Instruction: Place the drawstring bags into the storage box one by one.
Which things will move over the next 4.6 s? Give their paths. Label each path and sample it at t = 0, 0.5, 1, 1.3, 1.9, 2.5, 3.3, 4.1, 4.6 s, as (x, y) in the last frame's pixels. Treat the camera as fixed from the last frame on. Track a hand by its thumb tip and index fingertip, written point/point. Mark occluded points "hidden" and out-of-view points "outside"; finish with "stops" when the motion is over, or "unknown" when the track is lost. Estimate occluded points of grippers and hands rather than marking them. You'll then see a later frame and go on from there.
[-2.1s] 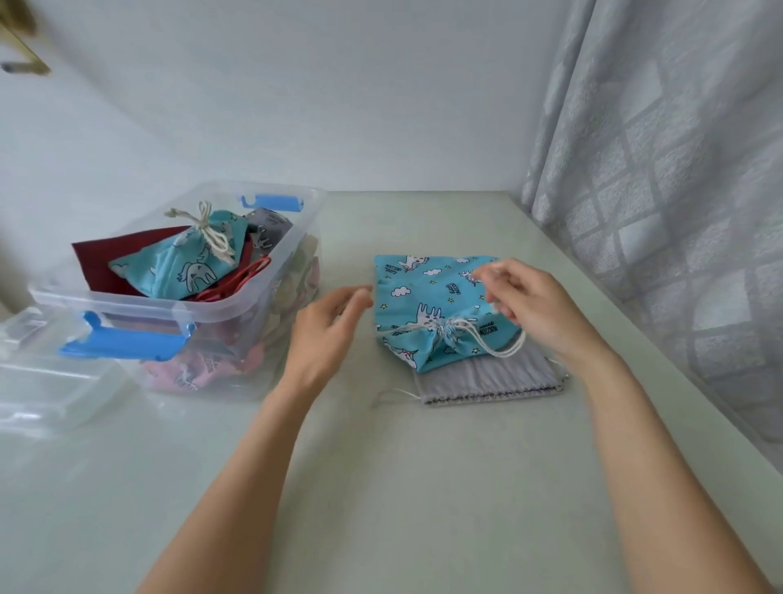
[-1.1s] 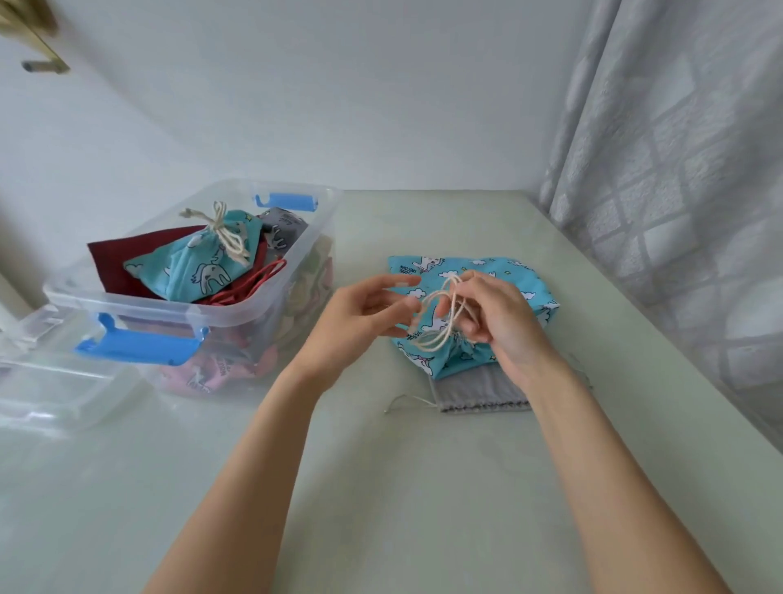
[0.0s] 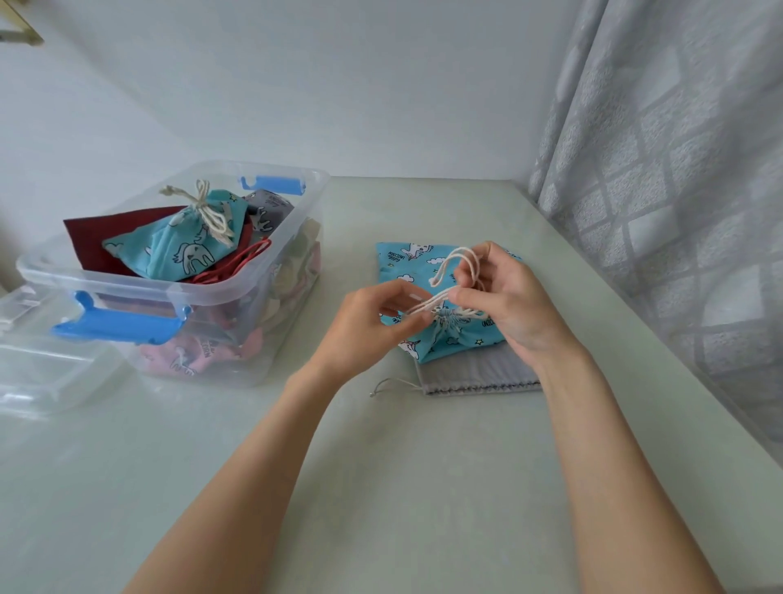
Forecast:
left hand: (431, 313)/(435, 304) (420, 303)/(428, 291) (431, 307)/(431, 285) (380, 268)/(386, 259) (414, 310)/(396, 320) (411, 296)/(406, 312) (402, 297)/(388, 313) (398, 309)/(383, 323) (421, 276)/(438, 278)
right hand: (446, 299)/(461, 271) (437, 284)/(456, 270) (437, 271)/(436, 270) (469, 252)/(462, 264) (517, 246)/(513, 263) (464, 347)/(482, 330) (488, 304)/(516, 320) (458, 264)/(454, 280) (445, 282)/(423, 276)

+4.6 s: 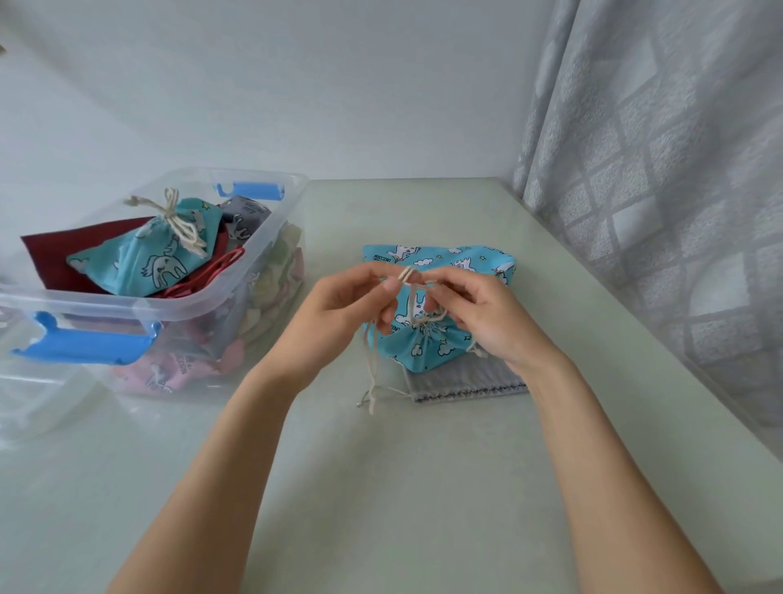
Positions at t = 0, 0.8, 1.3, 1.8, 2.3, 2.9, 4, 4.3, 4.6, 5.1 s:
teal unicorn-print drawstring bag: (436, 304) (435, 298) (433, 298) (431, 293) (430, 294) (431, 295) (437, 296) (439, 297) (448, 281) (444, 287)
left hand: (403, 279)/(421, 281) (411, 291)/(403, 275) (419, 300)/(407, 271) (413, 307)/(412, 298) (409, 290)/(412, 254) (389, 291)/(391, 281) (389, 286)/(400, 278) (444, 364)/(436, 296) (417, 270)/(412, 255) (420, 261)/(398, 228)
right hand: (429, 284)/(407, 278) (409, 289)/(413, 306) (416, 283)/(408, 300) (420, 312)/(423, 299) (416, 282)/(428, 280) (428, 280)/(435, 279) (489, 306)/(474, 248) (451, 351)/(446, 320) (468, 267)/(490, 265) (440, 256)/(455, 234)

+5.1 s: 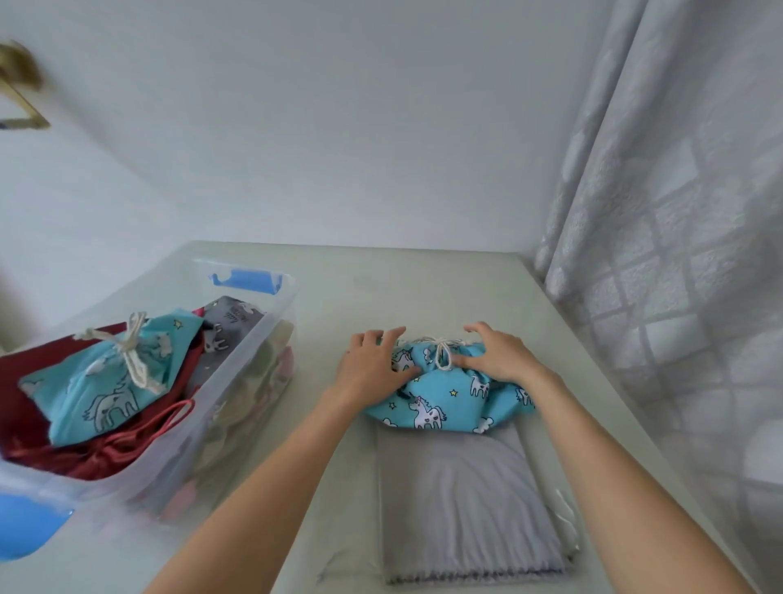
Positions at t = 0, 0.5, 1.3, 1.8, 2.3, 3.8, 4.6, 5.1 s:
teal unicorn-print drawstring bag: (447, 392) (456, 353) (201, 331) (205, 357) (185, 327) stops
gray drawstring bag: (465, 496) (465, 496) (465, 496) (465, 496) (465, 496) (441, 446) (425, 460) (426, 476)
left hand: (420, 365)/(401, 323) (407, 302)/(416, 264) (137, 320)/(123, 278) (177, 363)/(184, 305) (217, 385)/(253, 360) (335, 471)/(333, 513) (323, 452)/(294, 504) (329, 459)/(363, 479)
right hand: (444, 359)/(464, 329) (465, 283)/(468, 278) (178, 262)/(164, 243) (180, 330)/(198, 298) (295, 354)/(286, 350) (586, 501)/(584, 538) (598, 481)/(614, 537) (528, 473)/(520, 511)

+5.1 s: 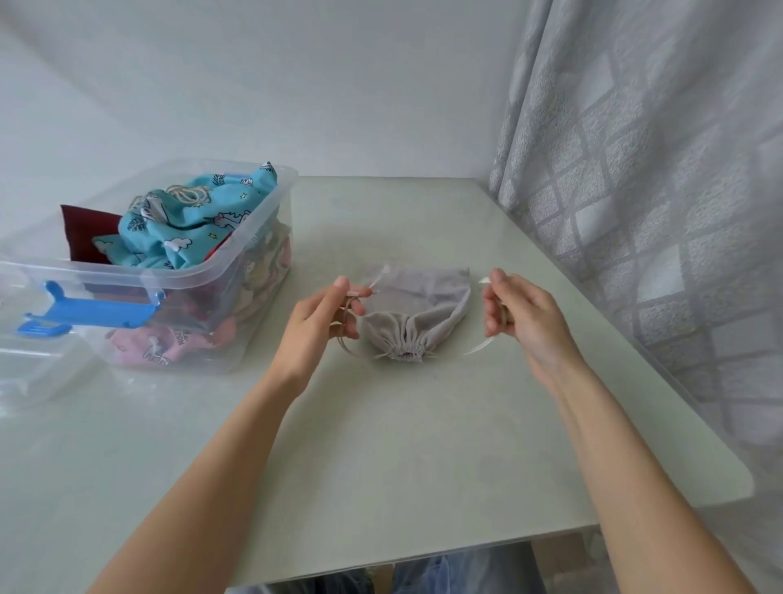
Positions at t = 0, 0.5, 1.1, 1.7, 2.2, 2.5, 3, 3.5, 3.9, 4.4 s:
gray drawstring bag: (415, 309) (405, 302) (408, 306) (402, 299) (401, 305) (397, 293) (412, 297) (400, 297) stops
left hand: (344, 281)/(370, 302) (357, 283)/(358, 257) (363, 289)/(354, 253) (350, 307)/(368, 279) (360, 300)/(355, 281) (321, 275)/(317, 257) (366, 308)/(364, 315) (373, 317)/(369, 321) (371, 309)/(366, 318) (355, 307)/(354, 316)
right hand: (490, 271)/(486, 296) (378, 310)/(386, 302) (374, 298)/(375, 295) (384, 299)/(380, 295) (393, 292)/(387, 284) (448, 266)/(443, 258) (472, 277)/(508, 261) (415, 325)/(414, 310) (427, 291)/(429, 297) (430, 300)/(463, 320)

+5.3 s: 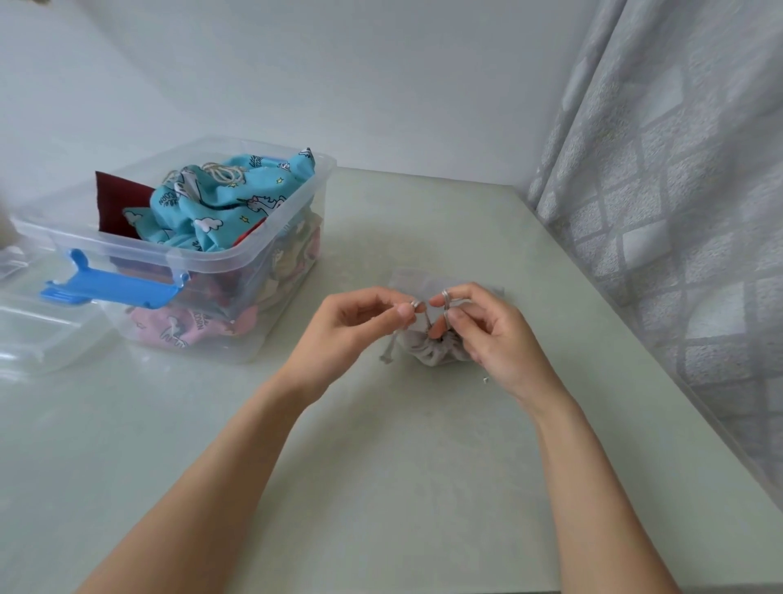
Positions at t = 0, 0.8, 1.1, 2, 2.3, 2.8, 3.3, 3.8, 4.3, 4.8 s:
left hand: (411, 309)/(418, 315) (430, 335)/(442, 325) (417, 326)/(434, 301) (433, 349)/(421, 310) (427, 334)/(423, 318) (420, 331)/(415, 327) (417, 317)/(412, 325) (409, 320)/(413, 314) (388, 304)/(390, 309) (403, 327)/(400, 336)
right hand: (448, 309)/(433, 304) (440, 308)/(439, 316) (425, 317)/(419, 329) (431, 310)/(427, 331) (426, 312)/(416, 319) (422, 324)/(428, 315) (437, 302)/(431, 311) (425, 316)/(427, 319) (466, 297)/(471, 302) (467, 356)/(485, 355)

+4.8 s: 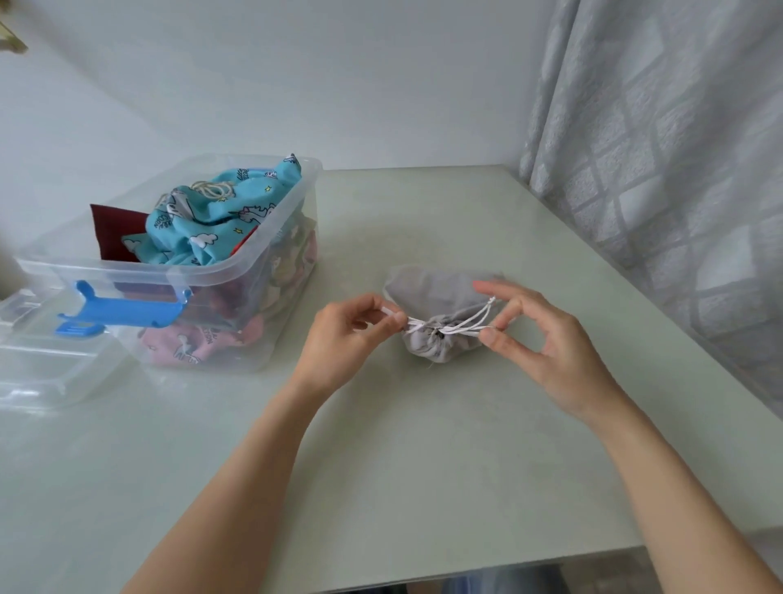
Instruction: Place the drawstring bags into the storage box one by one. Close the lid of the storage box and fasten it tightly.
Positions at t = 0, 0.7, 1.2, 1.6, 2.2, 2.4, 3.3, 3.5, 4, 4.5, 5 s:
gray drawstring bag: (440, 309) (449, 303) (434, 279) (204, 170) (207, 238) (191, 246) (253, 205) stops
clear storage box with blue latches: (191, 266) (191, 266) (191, 266) (191, 266) (191, 266) (187, 258) (264, 238) (270, 239) (286, 250) stops
clear box lid with blue handle: (49, 347) (49, 347) (49, 347) (49, 347) (49, 347) (49, 347) (49, 347) (71, 311) (53, 203) (250, 172) (274, 193)
left hand: (407, 315)/(405, 325) (436, 295)/(388, 262) (421, 250)/(405, 192) (156, 134)/(114, 77) (194, 221)/(197, 214) (134, 205)/(141, 210) (167, 222)/(141, 191) (137, 350)/(108, 314) (13, 254)/(9, 219) (316, 176)/(298, 154) (281, 235)/(282, 220)
right hand: (472, 334)/(490, 331) (451, 279)/(448, 265) (441, 269)/(429, 195) (187, 120)/(204, 117) (196, 230)/(184, 215) (188, 248)/(170, 223) (258, 232)/(263, 220) (252, 242)/(260, 229) (267, 221)/(279, 206) (319, 128)/(321, 129) (338, 167)/(333, 170)

